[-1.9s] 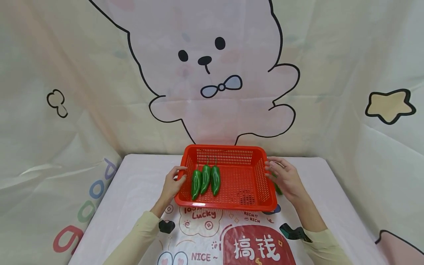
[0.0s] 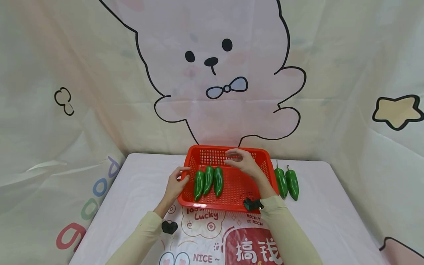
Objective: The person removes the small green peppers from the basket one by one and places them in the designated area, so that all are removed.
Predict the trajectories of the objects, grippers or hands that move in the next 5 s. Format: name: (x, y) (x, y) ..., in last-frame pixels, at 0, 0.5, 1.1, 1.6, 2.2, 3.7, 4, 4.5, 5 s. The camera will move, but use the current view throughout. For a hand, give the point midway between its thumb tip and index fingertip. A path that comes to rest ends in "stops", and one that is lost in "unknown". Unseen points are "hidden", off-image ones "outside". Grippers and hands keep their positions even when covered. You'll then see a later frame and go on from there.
small green pepper: (219, 181) (219, 181) (219, 181) (219, 182) (218, 182) (222, 170) (225, 165) (231, 160) (235, 159)
right hand: (229, 158) (224, 164) (222, 168) (220, 173) (220, 173) (226, 158) (229, 152) (234, 147) (238, 145)

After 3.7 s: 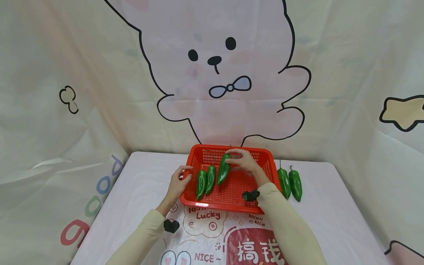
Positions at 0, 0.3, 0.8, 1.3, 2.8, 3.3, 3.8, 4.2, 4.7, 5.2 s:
small green pepper: (224, 169) (227, 165) (233, 160) (238, 159) (250, 164) (262, 167) (275, 171) (291, 174) (307, 178) (315, 185)
right hand: (228, 158) (232, 152) (237, 146) (241, 145) (253, 153) (265, 157) (280, 161) (296, 164) (313, 169) (319, 177)

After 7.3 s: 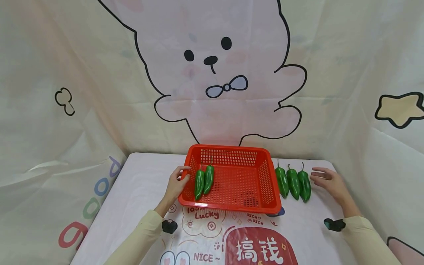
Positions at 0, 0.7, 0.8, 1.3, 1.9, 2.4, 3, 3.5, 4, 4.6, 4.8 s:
right hand: (316, 174) (308, 168) (305, 168) (291, 163) (273, 154) (254, 151) (238, 153) (229, 157) (227, 161) (216, 165) (215, 167)

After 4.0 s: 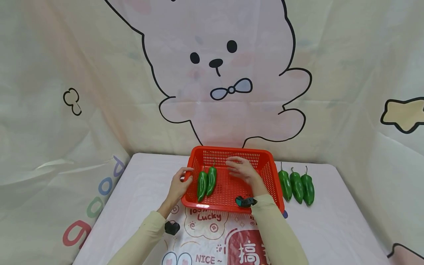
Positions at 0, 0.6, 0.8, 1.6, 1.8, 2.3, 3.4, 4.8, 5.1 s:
small green pepper: (212, 180) (212, 180) (212, 180) (211, 182) (211, 182) (212, 182) (214, 164) (228, 159) (231, 159)
right hand: (230, 162) (220, 166) (218, 168) (214, 173) (213, 173) (213, 171) (219, 153) (232, 147) (235, 148)

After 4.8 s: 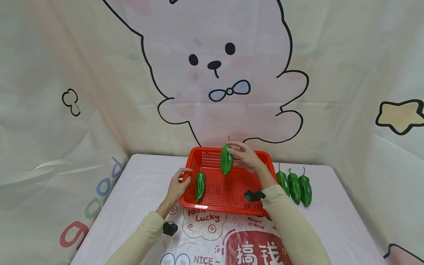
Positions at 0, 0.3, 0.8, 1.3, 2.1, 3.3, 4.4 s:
small green pepper: (227, 160) (229, 160) (232, 158) (240, 161) (256, 167) (289, 178) (313, 181)
right hand: (230, 147) (233, 148) (236, 150) (244, 152) (261, 158) (297, 169) (321, 174)

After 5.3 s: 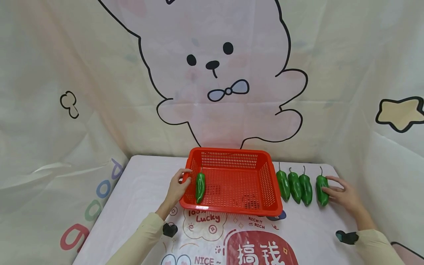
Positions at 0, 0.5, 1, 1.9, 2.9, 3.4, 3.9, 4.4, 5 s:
right hand: (328, 184) (325, 184) (323, 185) (327, 184) (304, 167) (290, 162) (271, 153) (250, 152) (234, 152)

